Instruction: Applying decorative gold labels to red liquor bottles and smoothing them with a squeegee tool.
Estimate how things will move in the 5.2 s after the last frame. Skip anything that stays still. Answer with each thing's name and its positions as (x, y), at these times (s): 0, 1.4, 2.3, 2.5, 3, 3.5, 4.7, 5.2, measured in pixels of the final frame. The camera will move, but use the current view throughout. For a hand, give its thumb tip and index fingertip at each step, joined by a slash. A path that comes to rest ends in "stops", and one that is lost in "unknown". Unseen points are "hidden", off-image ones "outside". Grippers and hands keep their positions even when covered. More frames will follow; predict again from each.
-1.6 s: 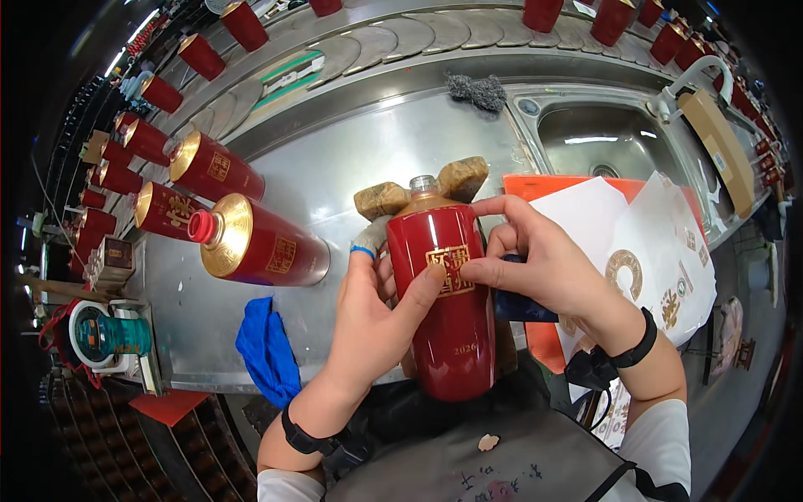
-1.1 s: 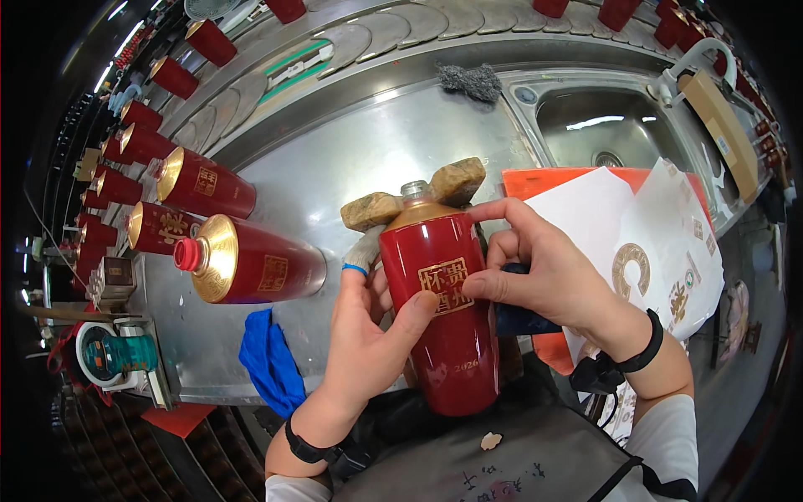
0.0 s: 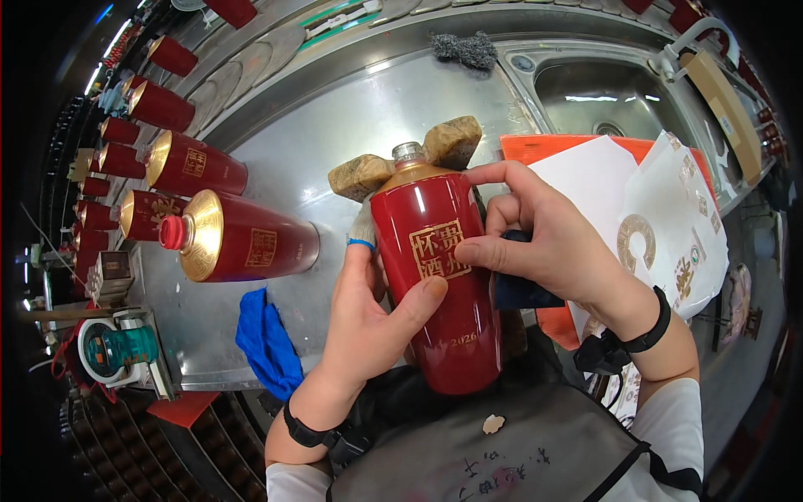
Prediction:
dark blue squeegee: (521, 284) (468, 217) (536, 271) (533, 269) (529, 264) (527, 272) (542, 327) (512, 207)
left hand: (441, 281)/(395, 209) (453, 294)/(405, 204) (427, 268)/(384, 201) (429, 265)/(386, 197) (425, 253)/(390, 201) (417, 241)/(395, 206) (458, 310)/(403, 222) (434, 286)/(395, 216)
right hand: (465, 252)/(464, 187) (460, 193)/(456, 162) (468, 244)/(497, 223) (463, 249)/(496, 220) (467, 243)/(490, 206) (462, 254)/(490, 208) (482, 315)/(503, 265) (511, 184)/(497, 169)

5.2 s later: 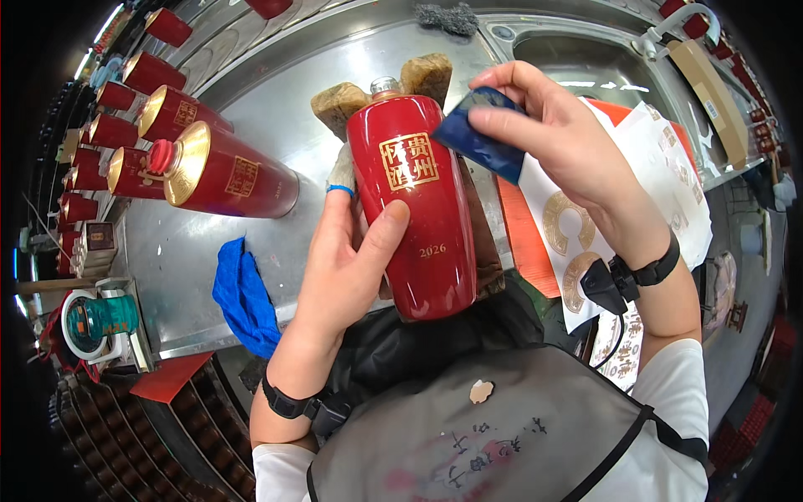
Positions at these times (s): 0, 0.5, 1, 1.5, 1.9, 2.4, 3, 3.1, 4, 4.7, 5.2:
red bottle with square gold label and 2026 marking: (413, 203) (413, 196) (409, 193) (407, 194) (408, 196) (405, 193) (410, 191) (411, 196) (423, 200) (368, 149) (192, 34)
dark blue squeegee: (483, 133) (498, 99) (430, 56) (451, 324) (461, 295) (424, 205) (433, 322) (457, 174) (415, 93) (536, 297) (512, 306)
left hand: (407, 207)/(373, 152) (453, 327)/(352, 165) (454, 320)/(350, 153) (456, 316)/(348, 152) (457, 316)/(351, 151) (462, 312)/(352, 154) (459, 312)/(350, 152) (456, 318)/(351, 155) (375, 95)/(414, 112) (115, 48)/outside unknown
right hand: (480, 108)/(468, 102) (471, 112)/(469, 87) (395, 104)/(397, 78) (473, 289)/(435, 269) (484, 298)/(442, 279) (414, 202)/(393, 176) (446, 284)/(410, 269) (460, 200)/(440, 177) (421, 91)/(421, 61) (474, 249)/(437, 194) (404, 299)/(331, 153)

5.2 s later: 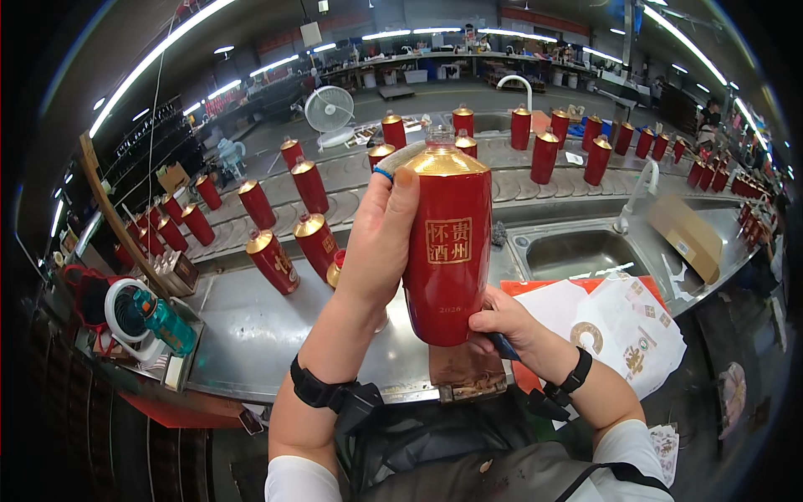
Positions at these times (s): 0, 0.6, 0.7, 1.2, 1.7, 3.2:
red bottle with square gold label and 2026 marking: (445, 238) (442, 213) (440, 211) (429, 210) (420, 219) (303, 341)
dark blue squeegee: (503, 345) (509, 330) (507, 329) (505, 329) (498, 336) hidden
left hand: (412, 173)/(426, 163) (480, 203)/(384, 119) (477, 191)/(383, 119) (472, 217)/(363, 120) (452, 223)/(352, 132) (258, 274)/(312, 253)
right hand: (467, 320)/(440, 287) (468, 307)/(439, 272) (464, 306)/(436, 269) (461, 308)/(430, 267) (448, 315)/(424, 272) (399, 396)/(370, 348)

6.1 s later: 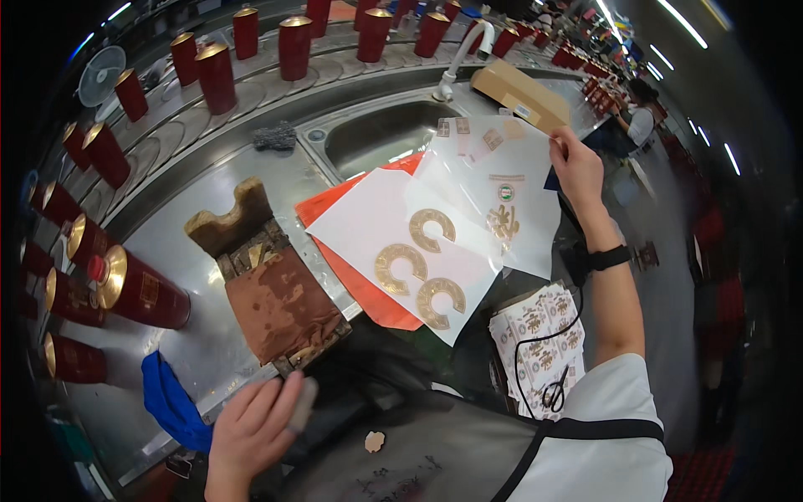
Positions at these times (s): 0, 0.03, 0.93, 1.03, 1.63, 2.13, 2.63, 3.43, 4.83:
dark blue squeegee: (555, 178) (555, 174) outside outside (399, 88) (392, 94) (331, 142) (373, 131) (358, 117)
glossy white sheet with assorted gold labels: (496, 188) (497, 185) (448, 22) (428, 18) (363, 132) (355, 140) (346, 143) (337, 148) (345, 143)
left hand: (288, 421)/(287, 402) (300, 419)/(303, 400) (407, 325)/(403, 306) (403, 322)/(396, 308) (403, 323)/(398, 304) (397, 327)/(389, 313) (403, 329)/(392, 313) (400, 327)/(391, 308) (271, 350)/(252, 313)
right hand: (551, 143)/(554, 137) (553, 139)/(556, 132) outside outside (382, 71)/(385, 68) (373, 78)/(374, 70) (313, 121)/(293, 111) (366, 111)/(349, 99) (317, 109)/(323, 102)

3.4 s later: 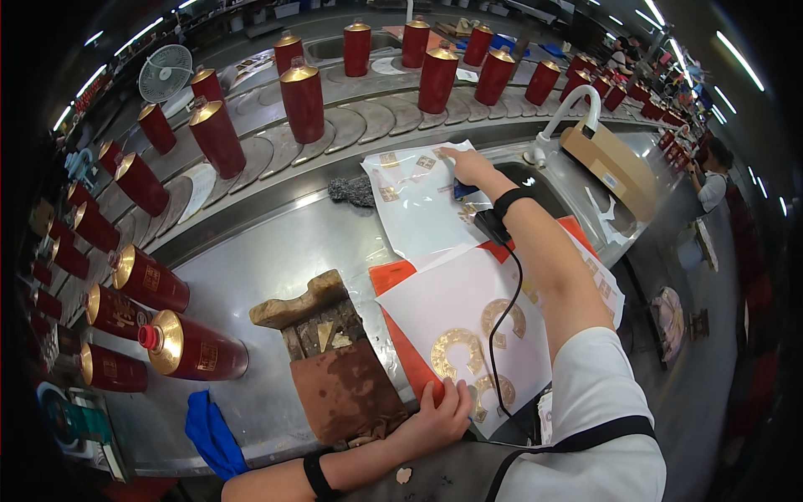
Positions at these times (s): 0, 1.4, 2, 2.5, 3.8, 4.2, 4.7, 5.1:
dark blue squeegee: (464, 190) (453, 184) (393, 131) (357, 102) (259, 300) (265, 309) (560, 392) hidden
red bottle with red cap: (194, 349) (194, 349) (190, 327) (226, 233) (219, 241) stops
plain red bottle with gold shoulder: (218, 138) (218, 138) (276, 114) (309, 100) (176, 488) (196, 453) (217, 406) (224, 388)
left hand: (460, 417)/(455, 397) (330, 450)/(316, 425) (224, 340)/(156, 301) (254, 247)/(203, 219) (142, 382)/(195, 335) (145, 379)/(199, 332) (244, 399)/(204, 371) (250, 395)/(203, 367)
right hand: (458, 166)/(441, 149) (408, 170)/(415, 159) (302, 95)/(340, 56) (325, 85)/(359, 63) (130, 260)/(199, 286) (159, 269)/(202, 297) (490, 360)/(486, 356) (520, 413)/(511, 386)

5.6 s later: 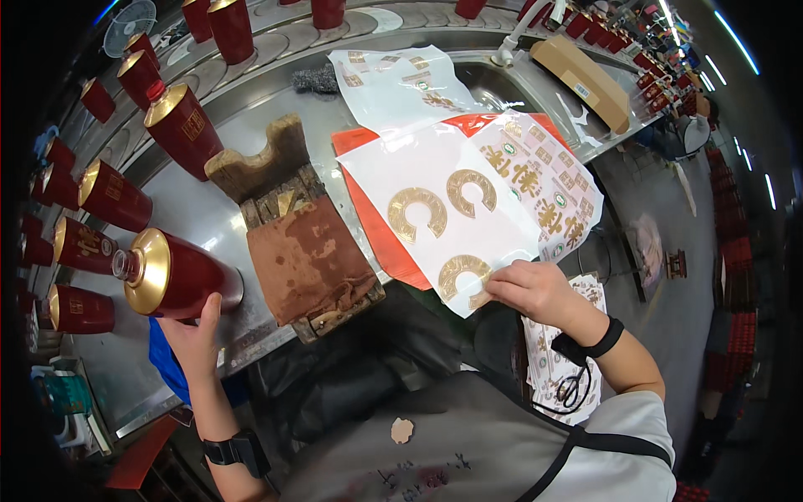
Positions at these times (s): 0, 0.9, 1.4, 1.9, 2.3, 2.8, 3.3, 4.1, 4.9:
dark blue squeegee: hidden (406, 347) (362, 358) (336, 364) (302, 370) (239, 310) (253, 291) (242, 274) (237, 267)
C-shaped gold decal: (464, 281) (246, 254) (193, 342) (226, 375) (220, 361) (175, 289) (179, 279) (180, 282) (179, 271)
left hand: (212, 296)/(169, 274) (281, 414)/(256, 371) (208, 357)/(191, 309) (214, 393)/(172, 331) (193, 377)/(134, 320) (158, 310)/(105, 264) (147, 306)/(102, 262) (150, 308)/(109, 274) (139, 297)/(102, 273)
right hand: (498, 297)/(492, 286) (289, 281)/(284, 265) (252, 382)/(204, 356) (251, 347)/(260, 375) (220, 337)/(216, 324) (173, 265)/(163, 250) (187, 258)/(185, 252) (178, 243)/(173, 243) (171, 240)/(171, 232)

